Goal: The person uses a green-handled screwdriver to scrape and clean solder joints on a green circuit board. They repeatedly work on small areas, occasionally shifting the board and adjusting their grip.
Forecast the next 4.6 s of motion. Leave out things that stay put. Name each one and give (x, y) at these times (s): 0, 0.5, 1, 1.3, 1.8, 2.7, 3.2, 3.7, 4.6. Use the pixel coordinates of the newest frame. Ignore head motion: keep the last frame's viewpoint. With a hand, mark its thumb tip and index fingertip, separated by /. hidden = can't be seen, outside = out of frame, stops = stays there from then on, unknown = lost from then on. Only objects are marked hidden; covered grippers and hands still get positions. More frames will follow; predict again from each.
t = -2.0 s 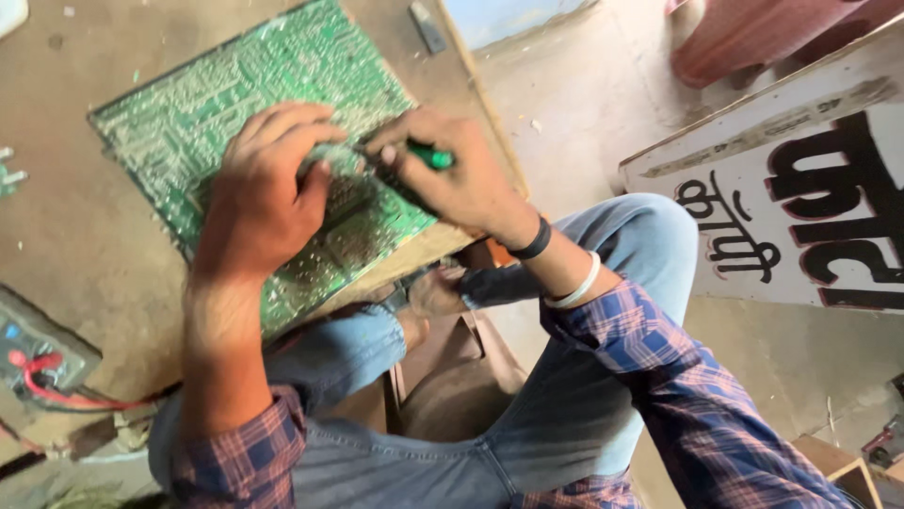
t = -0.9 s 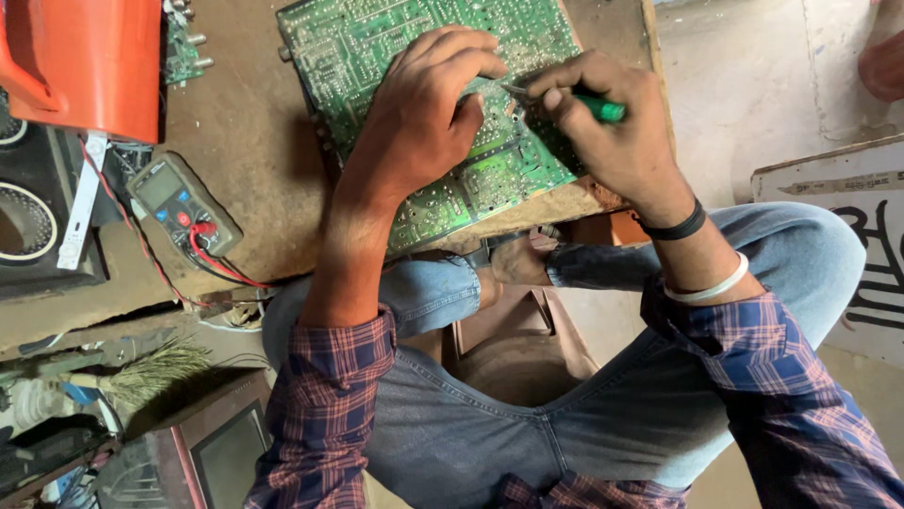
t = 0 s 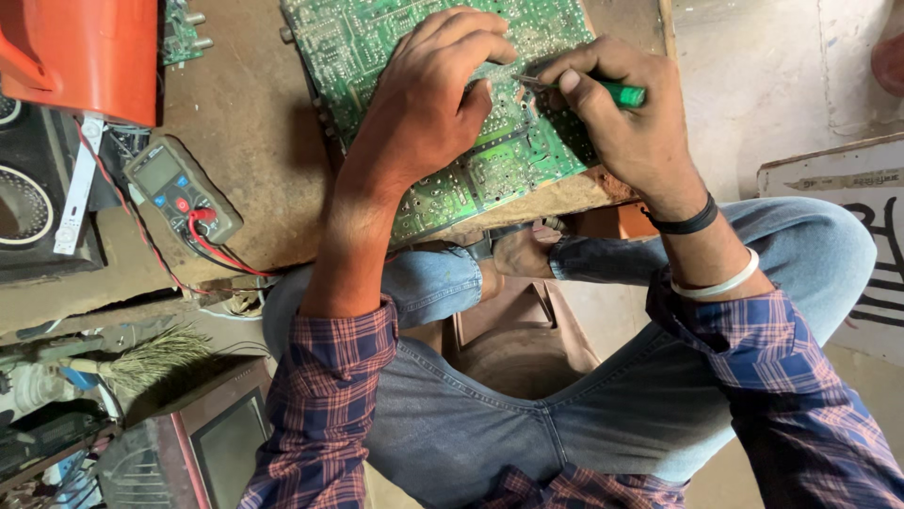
green-handled screwdriver: (585, 88) (582, 92) (583, 93) (580, 89) (584, 85) (579, 81) (574, 82) (586, 80) (603, 70)
right hand: (568, 76)/(553, 82) (566, 81)/(553, 86) (565, 81)/(550, 83) (564, 79)/(553, 82) (572, 75)/(556, 79) (559, 75)/(551, 69) (559, 75)/(549, 69) (567, 71)/(554, 69) (588, 57)/(570, 55)

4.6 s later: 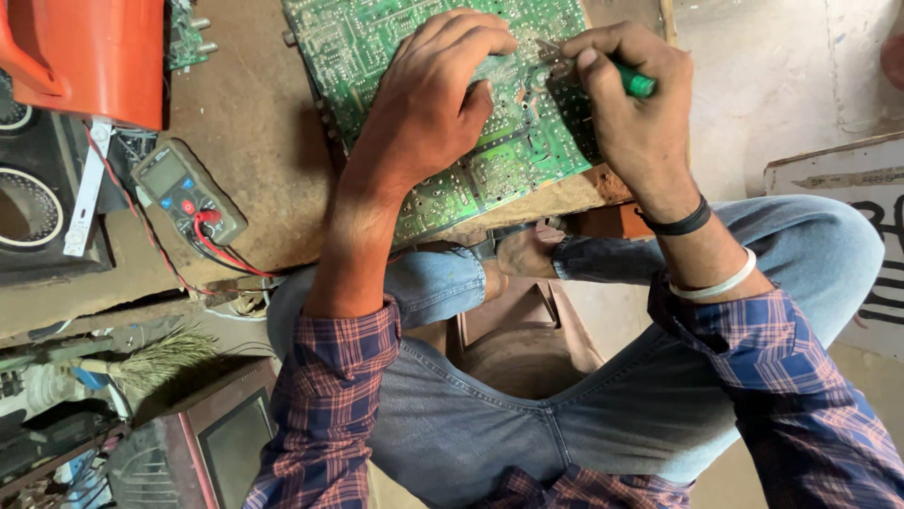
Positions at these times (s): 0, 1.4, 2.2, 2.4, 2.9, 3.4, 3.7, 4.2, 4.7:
green-handled screwdriver: (605, 68) (589, 59) (613, 71) (607, 69) (608, 75) (590, 75) (589, 80) (595, 78) (597, 79)
right hand: (589, 55)/(572, 53) (574, 56)/(564, 43) (596, 51)/(578, 59) (594, 49)/(575, 54) (589, 52)/(573, 60) (580, 67)/(561, 66) (574, 66)/(558, 67) stops

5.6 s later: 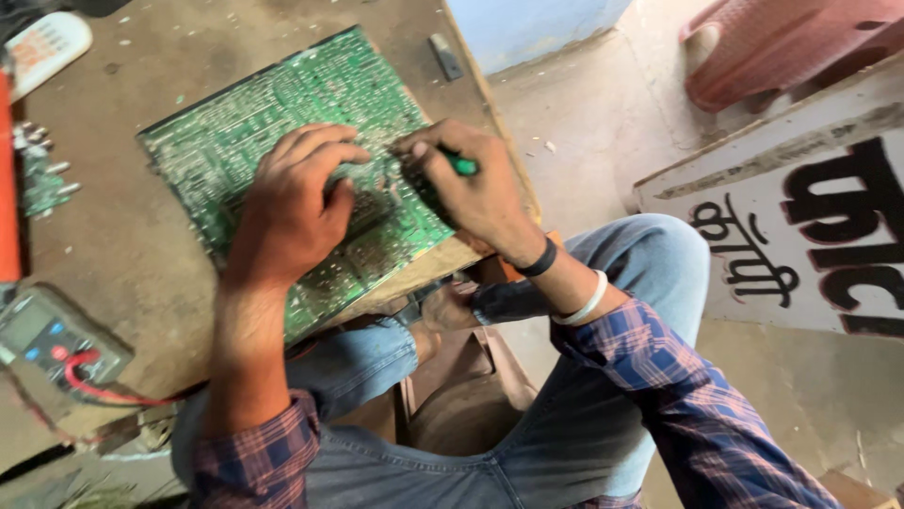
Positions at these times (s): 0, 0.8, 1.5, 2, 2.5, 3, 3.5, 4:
green-handled screwdriver: (432, 156) (444, 159) (468, 152) (468, 148) (452, 169) (449, 174) (450, 175) (460, 164)
left hand: (345, 183)/(358, 157) (347, 183)/(360, 150) (346, 184)/(359, 157) (345, 183)/(357, 147) (353, 180)/(332, 108) (341, 176)/(332, 115) (345, 177)/(335, 123) (358, 191)/(376, 181)
right hand: (420, 151)/(406, 147) (433, 144)/(421, 146) (464, 139)/(443, 148) (466, 135)/(446, 146) (446, 159)/(429, 159) (448, 163)/(426, 170) (447, 167)/(427, 174) (457, 152)/(440, 158)

